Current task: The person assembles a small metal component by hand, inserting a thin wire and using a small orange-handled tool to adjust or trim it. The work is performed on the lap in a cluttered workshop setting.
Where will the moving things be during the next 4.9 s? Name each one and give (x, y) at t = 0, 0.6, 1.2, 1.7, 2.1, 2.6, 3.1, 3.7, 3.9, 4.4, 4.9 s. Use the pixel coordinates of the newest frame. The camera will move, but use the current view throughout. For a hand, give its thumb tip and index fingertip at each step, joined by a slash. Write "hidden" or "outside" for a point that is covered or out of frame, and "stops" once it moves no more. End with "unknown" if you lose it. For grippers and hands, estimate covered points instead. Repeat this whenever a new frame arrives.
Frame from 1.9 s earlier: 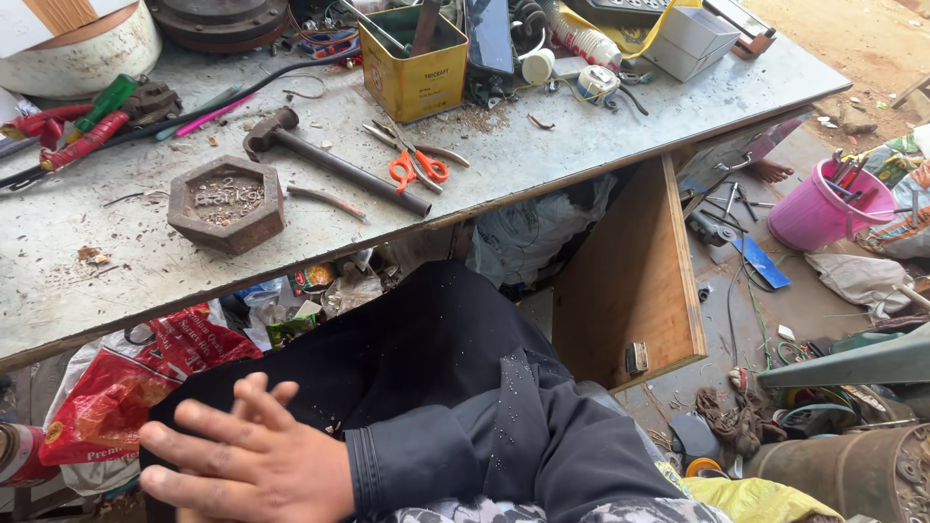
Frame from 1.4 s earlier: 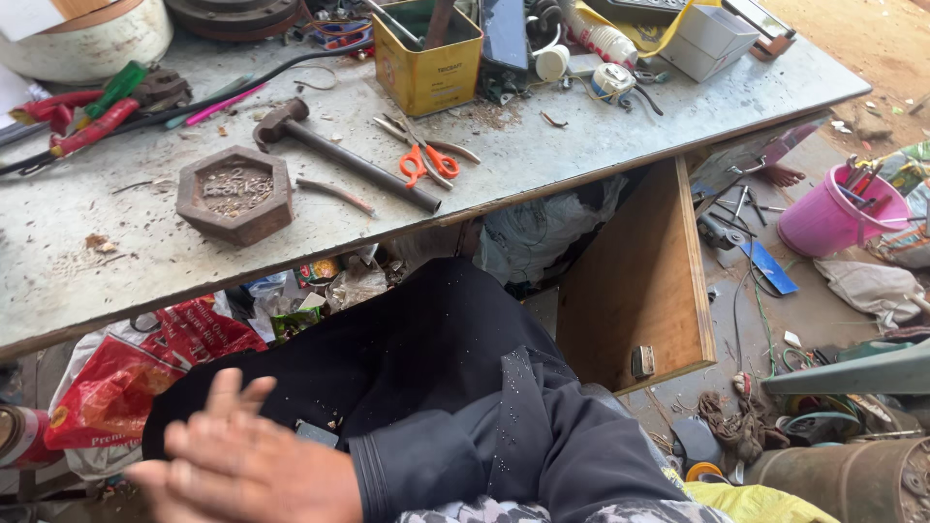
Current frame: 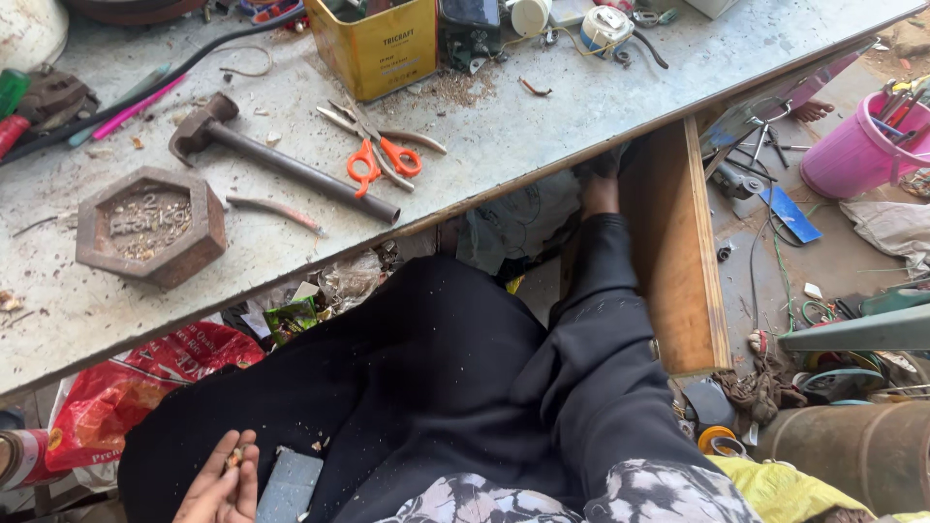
small copper-wound metal component: (234, 459) (246, 450) (266, 436) (260, 453) (279, 456) (283, 451) (259, 454) (267, 461) (258, 460) (248, 473) (271, 453)
left hand: (228, 472)/(235, 440) (227, 450)/(238, 420) (246, 454)/(260, 427) (255, 474)/(258, 448) (267, 478)/(268, 453) (273, 465)/(278, 441) (254, 464)/(254, 436) (261, 474)/(263, 447) (244, 468)/(256, 440) (220, 461)/(222, 435) (278, 465)/(281, 425)
right hand: (581, 152)/(596, 119) (627, 140)/(640, 130) (323, 386)/(310, 391) (280, 460)/(268, 444) (301, 448)/(296, 445) (296, 447)/(291, 448) (280, 446)/(263, 438) (285, 436)/(272, 433) (289, 441)/(275, 436) (286, 478)/(271, 474) (288, 431)/(282, 429)

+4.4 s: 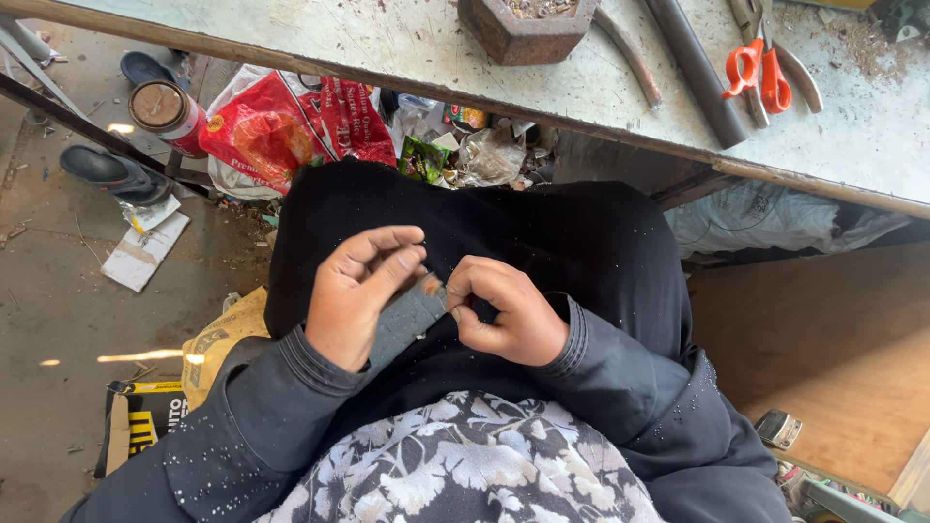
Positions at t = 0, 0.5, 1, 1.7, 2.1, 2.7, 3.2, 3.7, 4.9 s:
small copper-wound metal component: (430, 286) (452, 283) (437, 263) (431, 265) (430, 257) (451, 280) (458, 280) (424, 241) (363, 276)
left hand: (411, 259)/(418, 237) (452, 297)/(465, 264) (444, 284)/(449, 241) (442, 282)/(446, 244) (436, 280)/(442, 233) (451, 298)/(457, 240) (442, 285)/(453, 269) (404, 246)/(417, 232) (363, 253)/(376, 255)
right hand: (461, 314)/(458, 302) (480, 275)/(478, 271) (488, 260)/(478, 248) (464, 278)/(462, 274) (469, 271)/(465, 260) (462, 281)/(462, 270) (475, 272)/(471, 261) (473, 270)/(473, 267) (903, 234)/(887, 234)

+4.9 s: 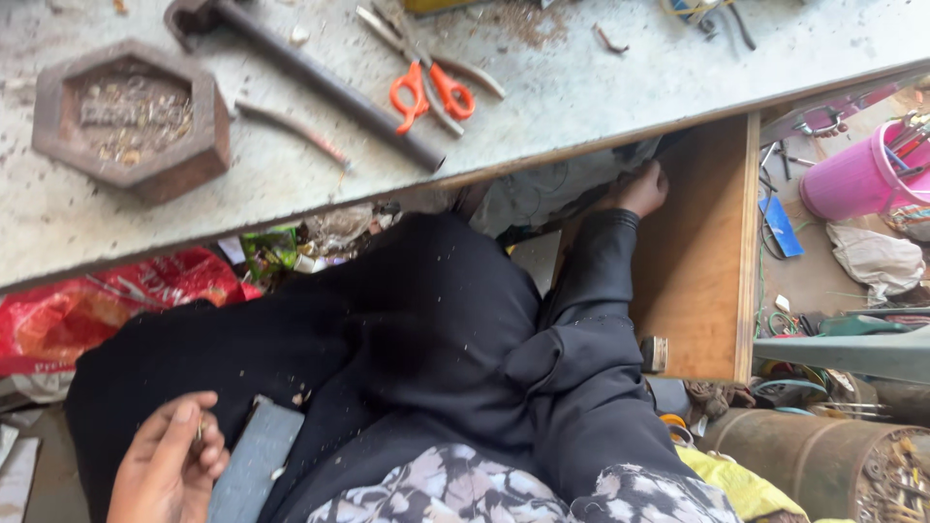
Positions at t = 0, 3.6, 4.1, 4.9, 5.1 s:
small copper-wound metal component: (201, 431) (209, 400) (247, 437) (282, 450) (299, 436)
left hand: (187, 411)/(207, 402) (207, 399)/(220, 364) (242, 461)/(244, 398) (278, 470)/(279, 432) (282, 451)/(292, 416)
right hand: (661, 151)/(651, 156) (669, 144)/(686, 138) (321, 374)/(313, 363) (305, 447)/(298, 444) (317, 440)/(309, 441)

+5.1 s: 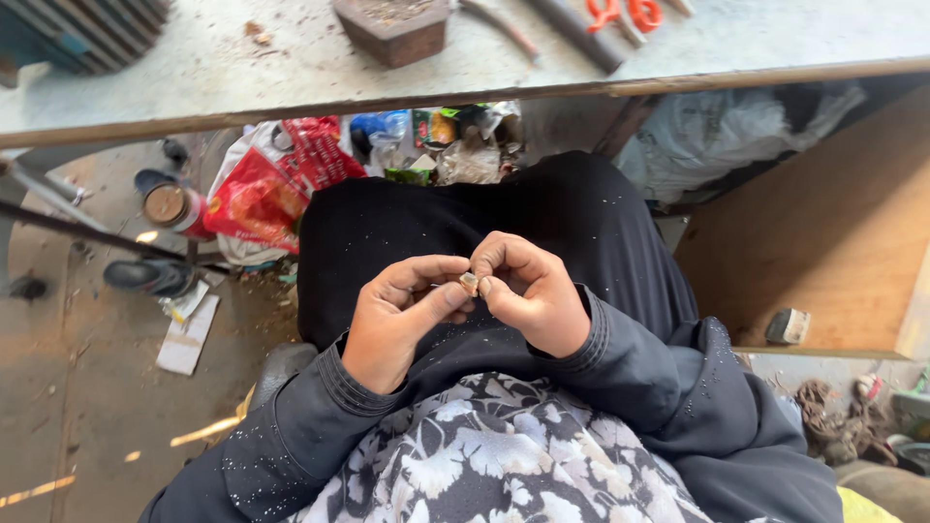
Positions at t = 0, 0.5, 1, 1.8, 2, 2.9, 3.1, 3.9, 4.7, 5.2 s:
small copper-wound metal component: (469, 282) (508, 280) (557, 297) (524, 294) (528, 287) (518, 287) (514, 289) (494, 288) (433, 264) (431, 281)
thin copper wire: hidden hidden hidden hidden hidden hidden hidden hidden (458, 263) (434, 266)
left hand: (454, 291)/(463, 269) (498, 281)/(514, 264) (542, 284)/(556, 279) (513, 278)/(530, 275) (510, 278)/(518, 269) (515, 281)/(521, 273) (506, 276)/(520, 273) (468, 278)/(478, 267) (415, 255)/(420, 244) (418, 281)/(427, 264)
right hand: (484, 288)/(481, 284) (537, 283)/(535, 280) (582, 300)/(581, 299) (573, 283)/(570, 277) (551, 296)/(554, 268) (583, 284)/(573, 293) (590, 275)/(571, 285) (528, 282)/(531, 272) (474, 277)/(492, 275) (480, 236)/(476, 255)

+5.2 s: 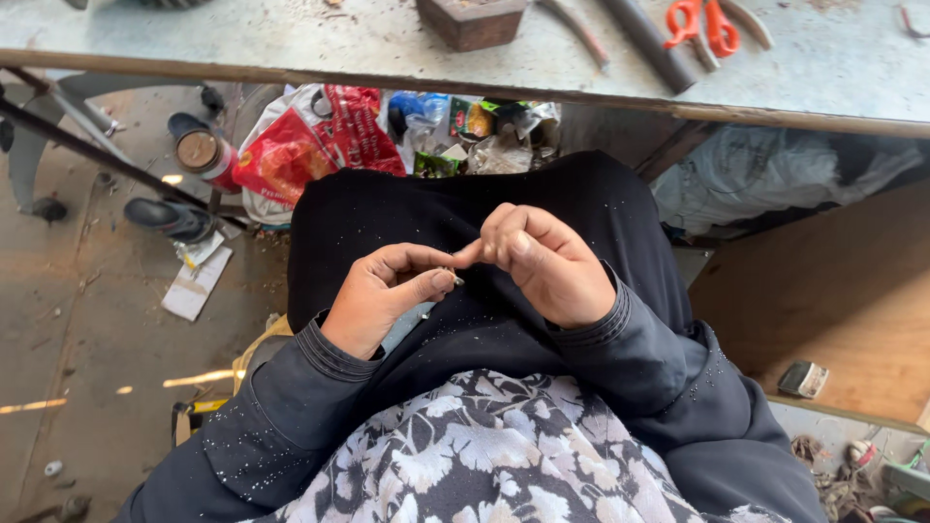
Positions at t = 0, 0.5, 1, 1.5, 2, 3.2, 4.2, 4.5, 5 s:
small copper-wound metal component: (450, 276) (411, 254) (403, 253) (412, 271) (406, 272) (425, 261) (482, 298) (478, 297) (437, 271)
thin copper wire: (460, 262) (434, 261) (419, 238) (437, 268) (443, 266) (451, 249) hidden hidden (469, 278)
left hand: (439, 275)/(449, 259) (391, 257)/(400, 249) (394, 270)/(387, 256) (410, 285)/(414, 257) (408, 287)/(423, 256) (406, 270)/(416, 251) (477, 308)/(487, 279) (477, 311)/(474, 279) (452, 278)/(452, 261)
right hand: (513, 239)/(505, 258) (477, 249)/(472, 253) (438, 262)/(432, 230) (459, 276)/(477, 271) (478, 262)/(499, 264) (510, 228)/(512, 233) (521, 254)/(515, 260) (509, 261)/(503, 270) (500, 268)/(499, 267)

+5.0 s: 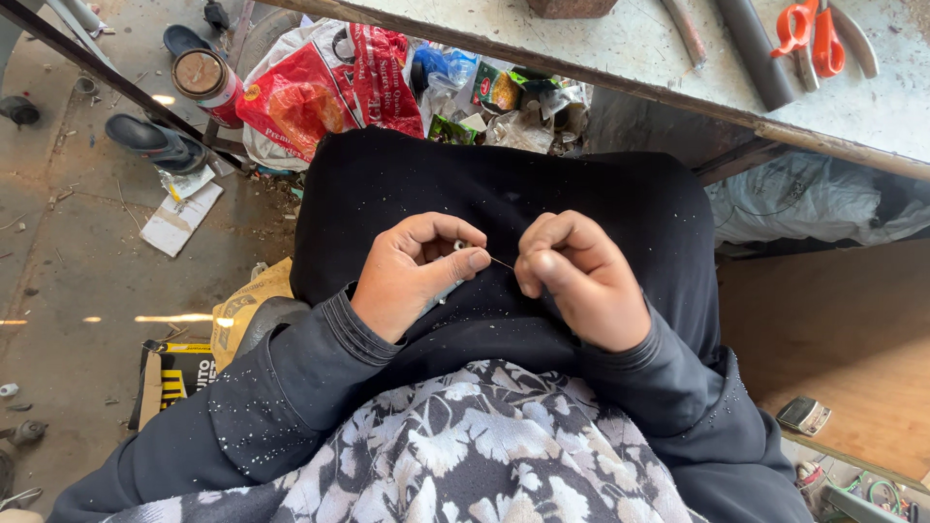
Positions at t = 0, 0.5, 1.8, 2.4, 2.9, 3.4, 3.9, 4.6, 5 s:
small copper-wound metal component: (462, 250) (474, 254) (481, 247) (487, 262) (504, 289) (482, 266) (486, 280) (492, 282) (494, 287)
thin copper wire: (501, 263) (495, 251) (509, 256) (520, 258) hidden hidden hidden hidden hidden
left hand: (477, 259)/(479, 242) (478, 269)/(482, 247) (472, 260)/(476, 247) (480, 275)/(489, 254) (492, 298)/(495, 281) (479, 280)/(481, 257) (486, 293)/(482, 269) (483, 282)/(481, 274) (481, 278)/(484, 273)
right hand: (536, 257)/(535, 256) (499, 268)/(503, 245) (527, 272)/(541, 273) (546, 257)/(550, 257) (568, 231)/(562, 244) (547, 256)/(547, 240) (508, 284)/(500, 266) (511, 289)/(504, 283) (505, 284)/(503, 288)

